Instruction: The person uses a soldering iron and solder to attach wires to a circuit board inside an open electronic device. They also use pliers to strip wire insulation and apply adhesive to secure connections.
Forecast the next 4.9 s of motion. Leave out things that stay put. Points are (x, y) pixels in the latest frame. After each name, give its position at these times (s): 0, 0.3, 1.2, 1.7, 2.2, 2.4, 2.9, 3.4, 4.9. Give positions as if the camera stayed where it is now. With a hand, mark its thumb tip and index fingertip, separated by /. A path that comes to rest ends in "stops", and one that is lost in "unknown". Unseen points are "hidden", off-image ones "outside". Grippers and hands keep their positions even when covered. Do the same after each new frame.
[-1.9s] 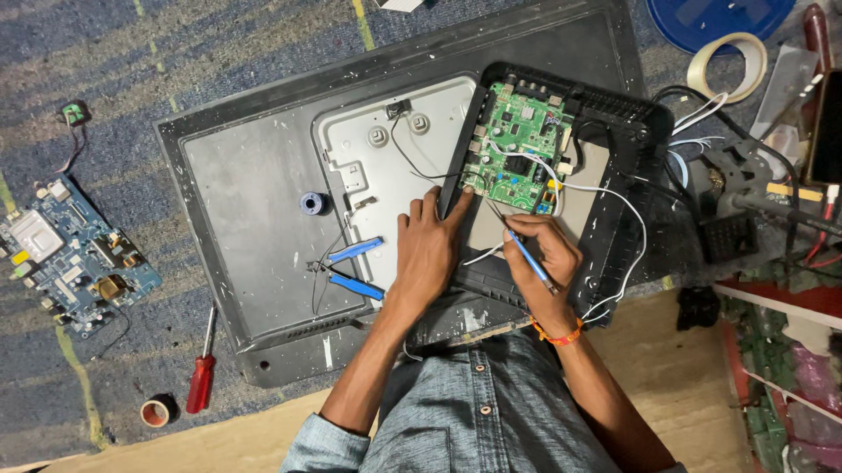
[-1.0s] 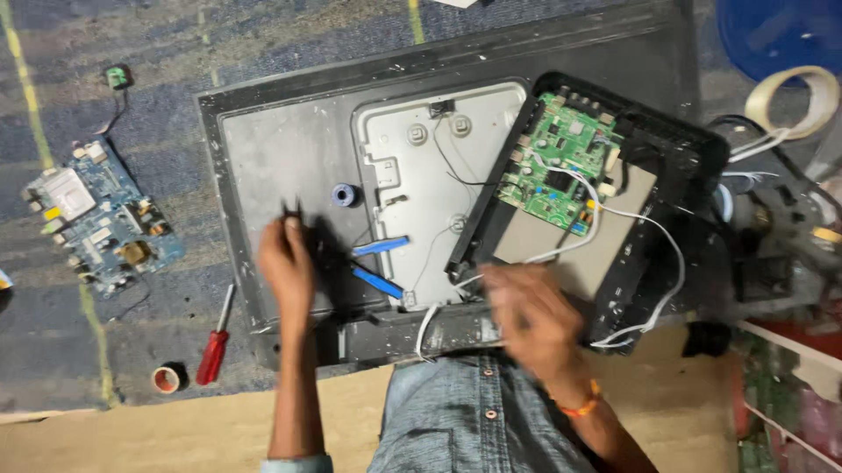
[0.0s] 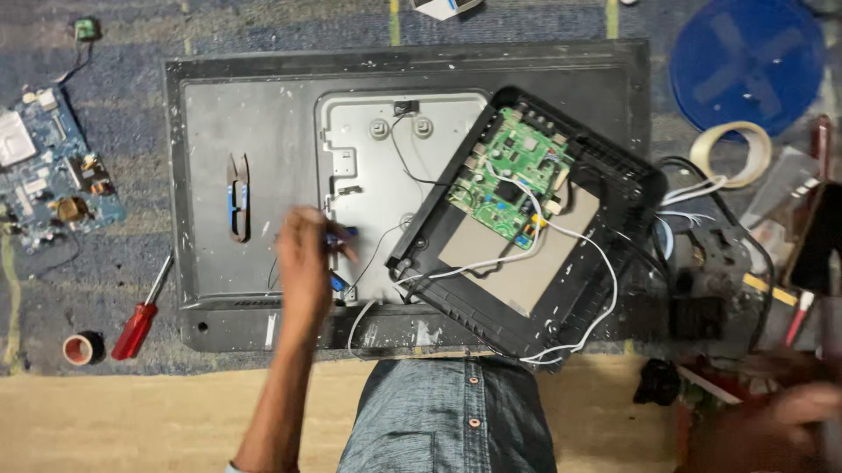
blue solder spool: (329, 239) (451, 320) hidden hidden hidden hidden hidden hidden hidden
gray soldering iron: (831, 355) (552, 283) (515, 284) (510, 296) (503, 290) (498, 286) (495, 285) (495, 291) (501, 283)
left hand: (321, 212)/(330, 220) (468, 312)/(462, 310) (448, 265)/(440, 249) (453, 258)/(444, 249) (444, 260)/(443, 245) (444, 260)/(444, 244) (444, 260)/(443, 244) (446, 261)/(443, 244) (447, 248)/(448, 234)
right hand: (791, 357)/(801, 363) (507, 309)/(547, 295) (509, 293)/(526, 271) (503, 308)/(522, 294) (499, 298)/(514, 283) (494, 295)/(506, 276) (490, 293)/(499, 272) (493, 299)/(494, 276) (498, 287)/(501, 270)

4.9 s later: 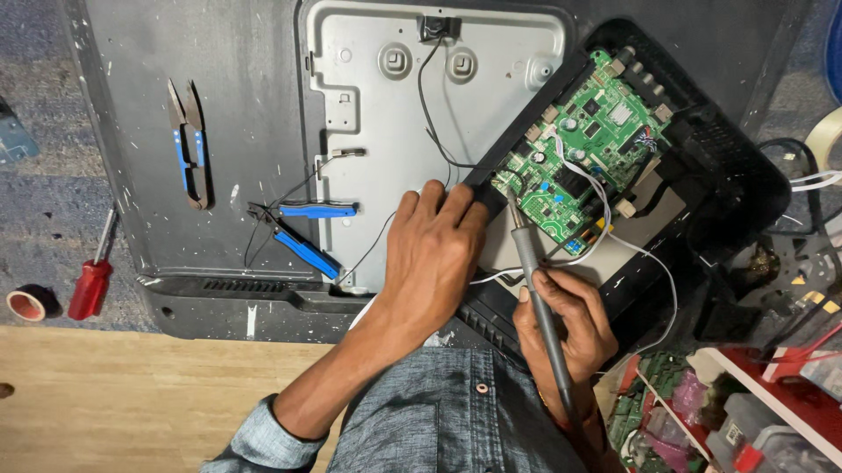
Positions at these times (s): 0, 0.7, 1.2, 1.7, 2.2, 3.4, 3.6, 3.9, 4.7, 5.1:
gray soldering iron: (542, 300) (530, 296) (528, 297) (528, 299) (526, 298) (522, 296) (523, 296) (534, 302) (564, 291) (603, 276)
left hand: (474, 233)/(479, 217) (470, 234)/(473, 220) (474, 232)/(471, 222) (475, 230)/(474, 218) (472, 235)/(465, 222) (476, 231)/(471, 216) (473, 232)/(472, 218) (475, 236)/(469, 221) (293, 61)/(279, 56) (139, 128)/(133, 127)
right hand: (528, 282)/(538, 269) (520, 284)/(527, 267) (518, 286)/(523, 266) (514, 285)/(519, 268) (515, 285)/(515, 267) (513, 289)/(504, 275) (512, 290)/(507, 277) (517, 293)/(521, 283) (547, 304)/(564, 287) (583, 291)/(601, 279)

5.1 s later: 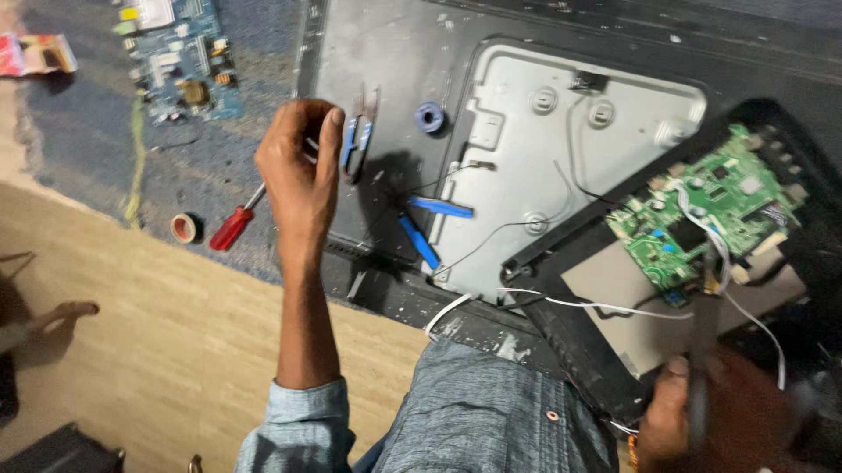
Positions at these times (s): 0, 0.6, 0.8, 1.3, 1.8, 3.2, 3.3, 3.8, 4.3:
gray soldering iron: (703, 348) (688, 335) (683, 351) (715, 375) (690, 368) (678, 373) (692, 378) (666, 335) (660, 311)
thin black wire with metal antenna tab: (459, 169) (457, 166) (449, 165) (507, 193) (479, 193) (466, 196) (471, 198) (494, 230) (471, 234)
left hand: (342, 115)/(337, 114) (349, 232)/(377, 223) (356, 232)/(373, 223) (543, 247)/(543, 230) (573, 249)/(574, 239) (557, 267)/(586, 238) (557, 276)/(581, 252) (590, 314)/(594, 304) (565, 297)/(574, 277)
right hand: (677, 357)/(700, 351) (667, 348)/(684, 348) (662, 349)/(676, 356) (692, 359)/(718, 370) (669, 352)/(703, 350) (649, 369)/(671, 351) (655, 364)/(674, 352) (602, 317)/(649, 322) (604, 296)/(640, 290)

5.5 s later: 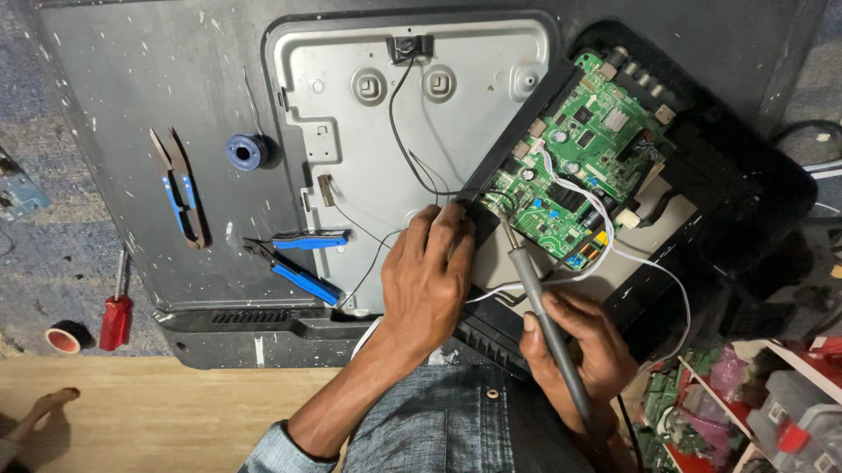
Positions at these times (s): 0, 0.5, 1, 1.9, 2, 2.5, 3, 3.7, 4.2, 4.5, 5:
gray soldering iron: (543, 315) (541, 317) (539, 315) (535, 314) (535, 314) (554, 312) (551, 311) (548, 308) (548, 311) (556, 311) (566, 314)
right hand: (528, 316)/(549, 293) (522, 315)/(541, 290) (523, 312)/(537, 287) (524, 310)/(520, 296) (525, 312)/(523, 297) (533, 309)/(550, 284) (529, 302)/(544, 280) (528, 304)/(543, 281) (527, 305)/(542, 283) (532, 307)/(549, 284) (541, 306)/(562, 285)

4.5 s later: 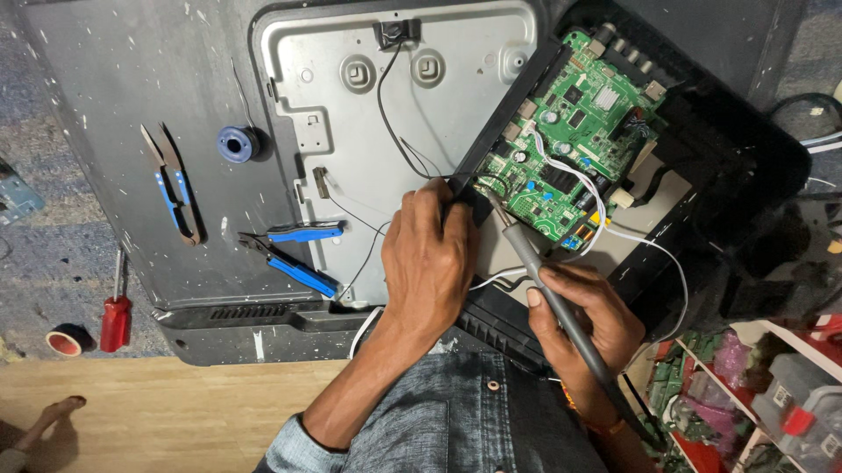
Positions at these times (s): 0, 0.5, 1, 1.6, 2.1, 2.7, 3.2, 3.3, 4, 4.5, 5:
gray soldering iron: (554, 296) (564, 299) (570, 301) (584, 301) (583, 305) (558, 307) (577, 307) (570, 307) (536, 306) (528, 310) (515, 312)
left hand: (465, 231)/(459, 209) (466, 228)/(460, 212) (465, 228)/(459, 211) (461, 225)/(468, 194) (464, 221)/(467, 197) stops
right hand: (530, 293)/(546, 269) (539, 292)/(559, 269) (552, 294)/(570, 275) (566, 298)/(587, 278) (566, 304)/(586, 281) (543, 311)/(568, 283) (558, 310)/(580, 282) (550, 311)/(573, 283) (527, 307)/(530, 284) (512, 305)/(536, 293) (503, 298)/(517, 282)

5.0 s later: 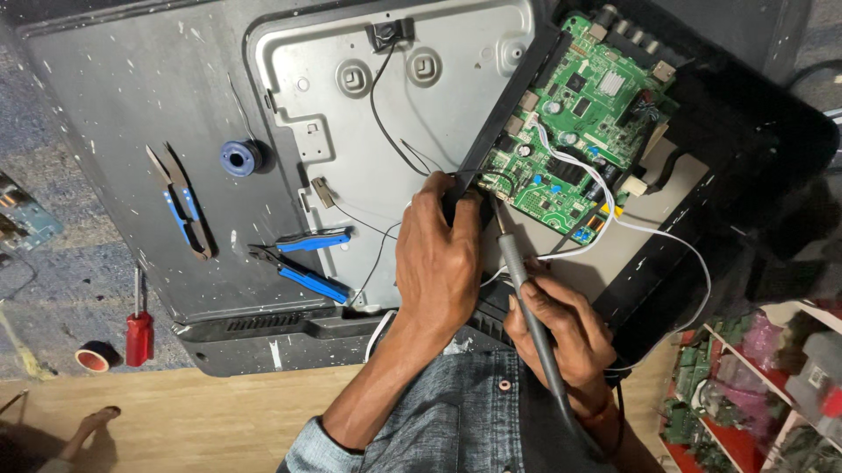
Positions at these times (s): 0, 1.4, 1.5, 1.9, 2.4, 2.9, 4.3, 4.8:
gray soldering iron: (530, 307) (532, 308) (533, 306) (531, 305) (550, 311) (547, 306) (528, 303) (530, 304)
right hand: (517, 294)/(530, 277) (520, 299)/(526, 281) (520, 300)/(530, 280) (518, 296)/(530, 281) (531, 307)/(562, 297) (527, 302)/(553, 288) (515, 289)/(527, 275) (515, 292)/(530, 277)

